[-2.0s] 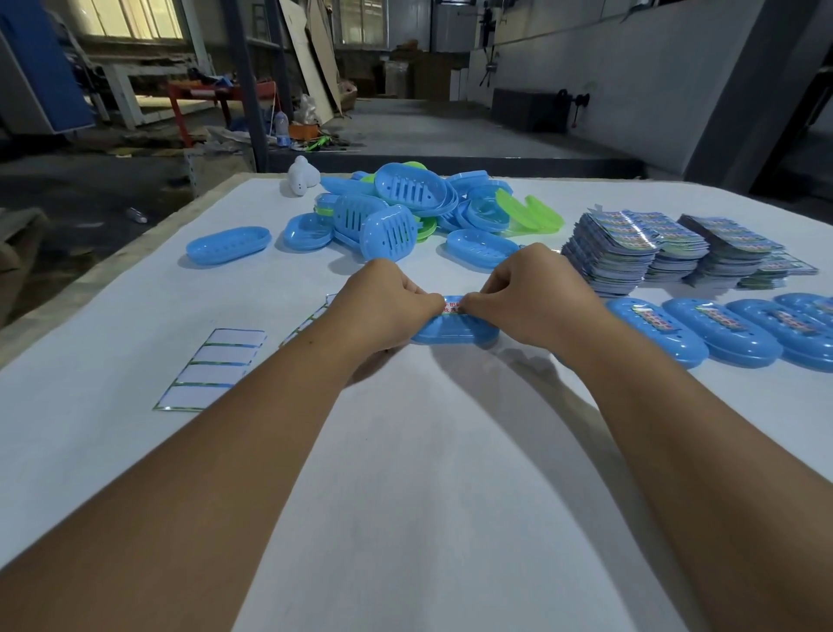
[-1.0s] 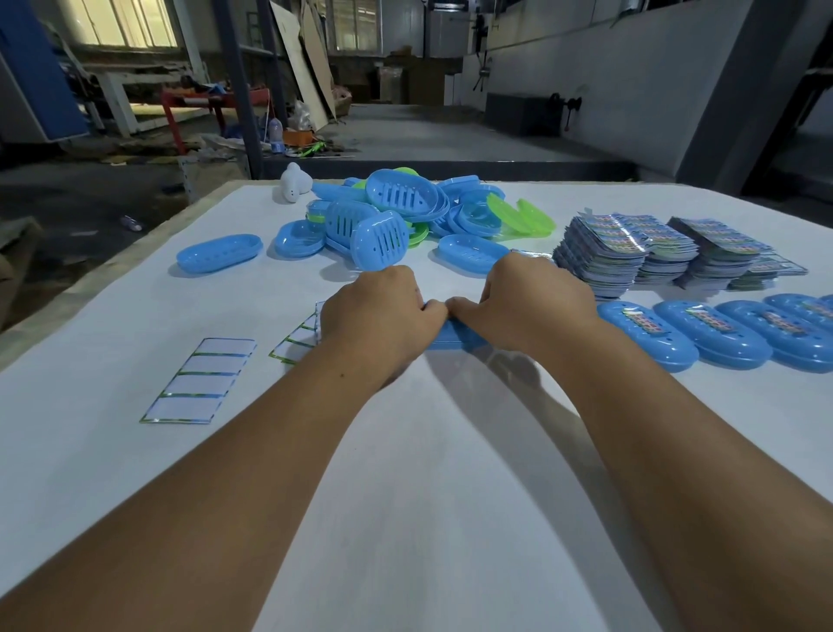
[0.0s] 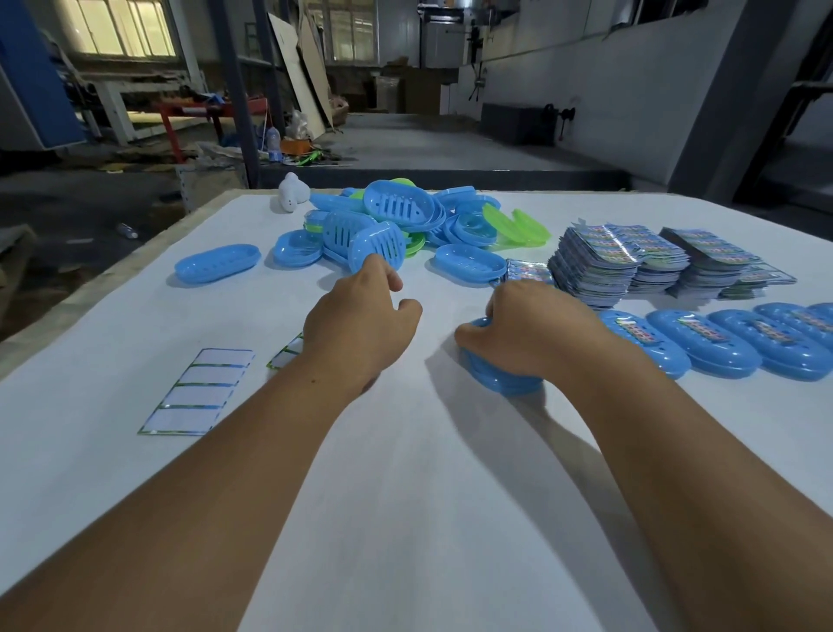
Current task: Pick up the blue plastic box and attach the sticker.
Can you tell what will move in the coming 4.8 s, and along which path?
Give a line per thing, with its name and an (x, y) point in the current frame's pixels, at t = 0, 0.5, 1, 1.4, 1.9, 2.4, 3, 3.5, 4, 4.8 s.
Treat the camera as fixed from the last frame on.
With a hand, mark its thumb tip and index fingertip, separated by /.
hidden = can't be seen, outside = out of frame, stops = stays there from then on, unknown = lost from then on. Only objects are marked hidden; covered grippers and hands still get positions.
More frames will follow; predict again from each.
blue plastic soap box: (501, 365) (572, 376) hidden hidden hidden hidden (552, 368) stops
blue plastic soap box: (469, 263) (469, 263) (469, 263) (469, 263) (467, 264) (447, 273) (448, 328) (439, 338) stops
sticker sheet: hidden hidden (360, 338) (359, 339) (356, 340) (362, 349) (362, 349) (362, 349) (356, 332) (420, 263)
left hand: (407, 294)/(392, 281) (387, 289)/(380, 279) (382, 313)/(332, 298) (383, 324)/(339, 289) (378, 324)/(345, 284) (384, 313)/(378, 258) (453, 350)/(443, 303) (367, 291)/(354, 280) (362, 320)/(341, 295) (392, 262)/(394, 285)
right hand: (462, 324)/(503, 337) (535, 323)/(508, 306) (481, 330)/(467, 307) (464, 326)/(460, 308) (469, 291)/(478, 273) (473, 259)/(467, 275) (480, 282)/(503, 312) (483, 284)/(487, 307) (479, 290)/(478, 308) (452, 277)/(441, 268)

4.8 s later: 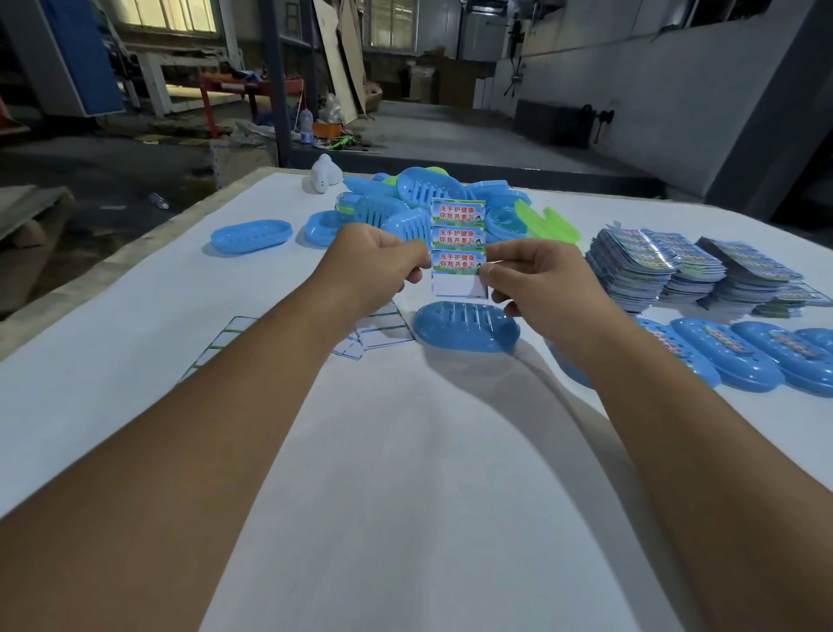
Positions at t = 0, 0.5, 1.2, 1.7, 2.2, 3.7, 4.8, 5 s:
sticker sheet: (458, 249) (459, 249) (462, 263) (462, 266) (463, 265) (378, 309) hidden hidden
small colorful sticker: (458, 262) (460, 262) (462, 271) (464, 273) (465, 275) (478, 280) (473, 270) (470, 273)
left hand: (425, 247)/(425, 270) (430, 249)/(427, 273) (447, 269)/(449, 284) (457, 276)/(464, 286) (447, 267)/(450, 284) (352, 293)/(323, 290) (464, 274)/(468, 284) (462, 269)/(456, 283)
right hand: (484, 268)/(473, 258) (483, 269)/(472, 261) (459, 273)/(458, 291) (470, 283)/(460, 304) (476, 277)/(468, 298) (490, 276)/(493, 302) (469, 273)/(468, 300) (484, 271)/(481, 299)

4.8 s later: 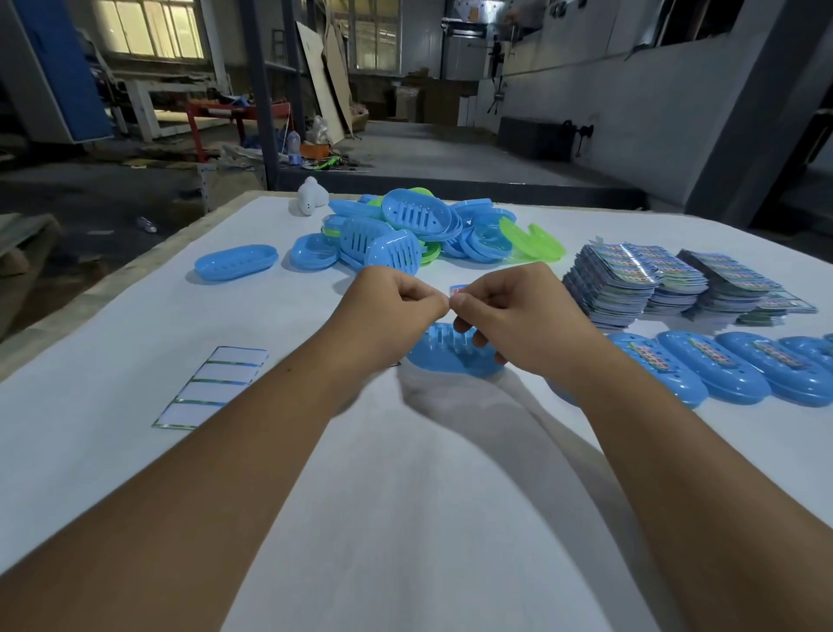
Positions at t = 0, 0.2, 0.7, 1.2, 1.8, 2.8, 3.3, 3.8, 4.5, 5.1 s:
blue plastic soap box: (456, 349) (456, 349) (456, 349) (459, 351) (460, 352) (458, 354) (492, 367) (548, 376) hidden hidden
blue plastic soap box: (393, 254) (393, 254) (393, 254) (393, 254) (393, 254) (393, 254) (393, 254) (393, 254) (395, 259) (428, 283)
small colorful sticker: (458, 292) (455, 294) (458, 306) (455, 332) (460, 335) hidden hidden hidden hidden hidden
left hand: (450, 296)/(454, 306) (448, 291)/(441, 305) (434, 304)/(423, 324) (435, 329)/(422, 356) (439, 331)/(420, 343) (441, 312)/(412, 321) (427, 303)/(407, 318) (429, 308)/(408, 324) (406, 281)/(390, 268) (418, 287)/(414, 262)
right hand: (455, 295)/(455, 322) (470, 292)/(468, 320) (476, 300)/(485, 328) (466, 327)/(493, 352) (467, 334)/(498, 354) (452, 324)/(458, 309) (456, 343)/(491, 343) (526, 341)/(516, 324) (525, 340)/(490, 319) (493, 337)/(473, 321)

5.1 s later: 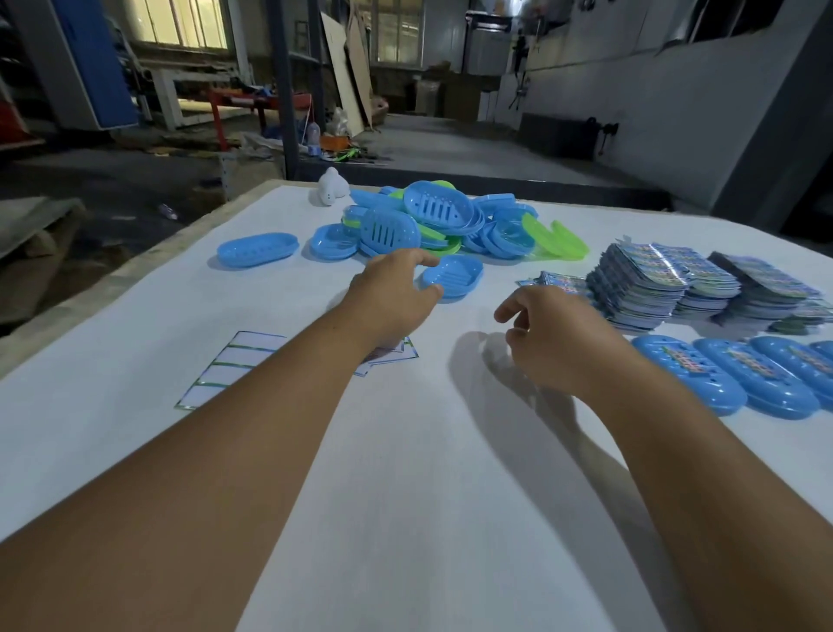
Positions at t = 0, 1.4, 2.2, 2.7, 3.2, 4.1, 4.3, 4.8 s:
blue plastic soap box: (450, 276) (470, 328) (466, 333) (478, 337) stops
sticker sheet: hidden (385, 327) (381, 306) (463, 274) (475, 281) (473, 307) (473, 308) (471, 291)
small colorful sticker: hidden hidden hidden (465, 261) (474, 269) (476, 285) (477, 289) (487, 286)
left hand: (439, 281)/(436, 255) (397, 306)/(356, 292) (394, 325)/(369, 289) (453, 282)/(445, 290) (440, 262)/(443, 285) (466, 279)/(472, 293) (466, 283)/(470, 297) (438, 268)/(435, 293)
right hand: (515, 334)/(494, 318) (461, 349)/(454, 309) (456, 357)/(452, 315) (477, 278)/(476, 265) (490, 279)/(486, 275) (481, 282)/(469, 296) (487, 284)/(478, 305) (505, 279)/(496, 310)

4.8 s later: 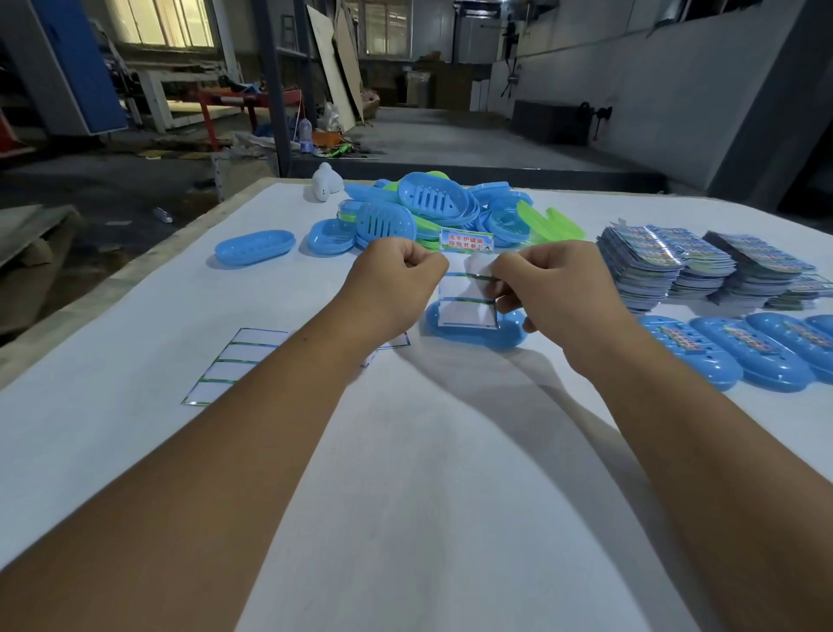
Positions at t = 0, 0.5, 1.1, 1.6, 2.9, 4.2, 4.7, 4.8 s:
sticker sheet: (467, 279) (417, 285) (373, 325) hidden hidden (374, 325) stops
left hand: (434, 257)/(432, 282) (385, 254)/(383, 278) (362, 283)/(338, 294) (475, 265)/(479, 285) (468, 275)/(459, 288) (467, 298)/(449, 308) (466, 287)/(444, 296) (465, 287)/(441, 294)
right hand: (500, 265)/(493, 296) (512, 261)/(498, 281) (502, 270)/(496, 292) (479, 276)/(491, 299) (491, 279)/(506, 308) (486, 301)/(520, 331) (487, 297)/(519, 320) (486, 297)/(522, 322)

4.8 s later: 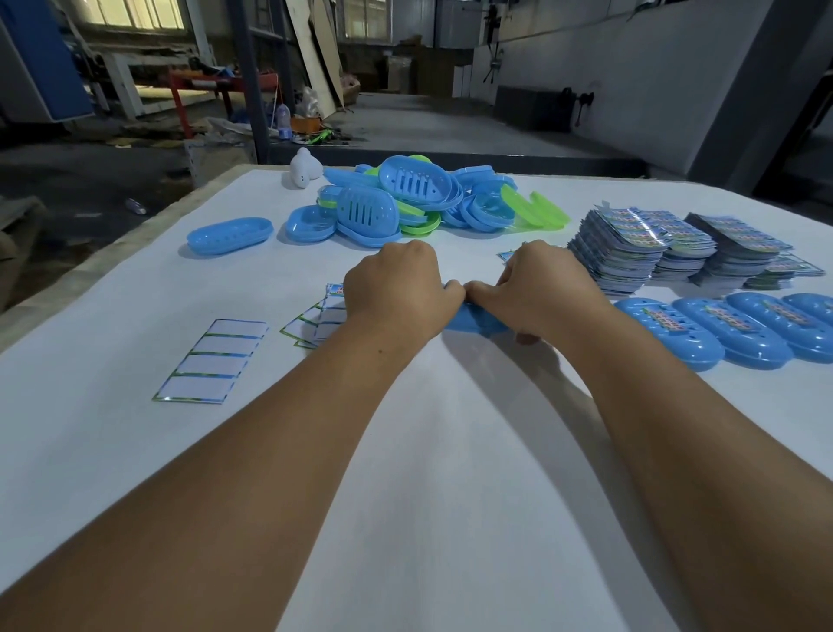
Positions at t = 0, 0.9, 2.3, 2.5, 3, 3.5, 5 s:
blue plastic soap box: (470, 314) (520, 333) hidden hidden hidden hidden hidden
blue plastic soap box: (367, 211) (367, 211) (367, 211) (370, 209) (367, 206) (438, 233) (448, 307)
sticker sheet: (333, 313) (333, 313) (333, 313) (333, 313) (333, 313) (333, 313) (342, 294)
left hand: (449, 272)/(425, 280) (401, 257)/(381, 267) (364, 245)/(357, 224) (374, 244)/(367, 228) (357, 185)/(358, 199) (385, 226)/(400, 229) (372, 302)/(329, 259)
right hand: (471, 281)/(507, 306) (483, 309)/(506, 297) (473, 285)/(467, 278) (467, 284)/(463, 277) (465, 281)/(461, 277) (442, 263)/(465, 202) (443, 328)/(444, 278)

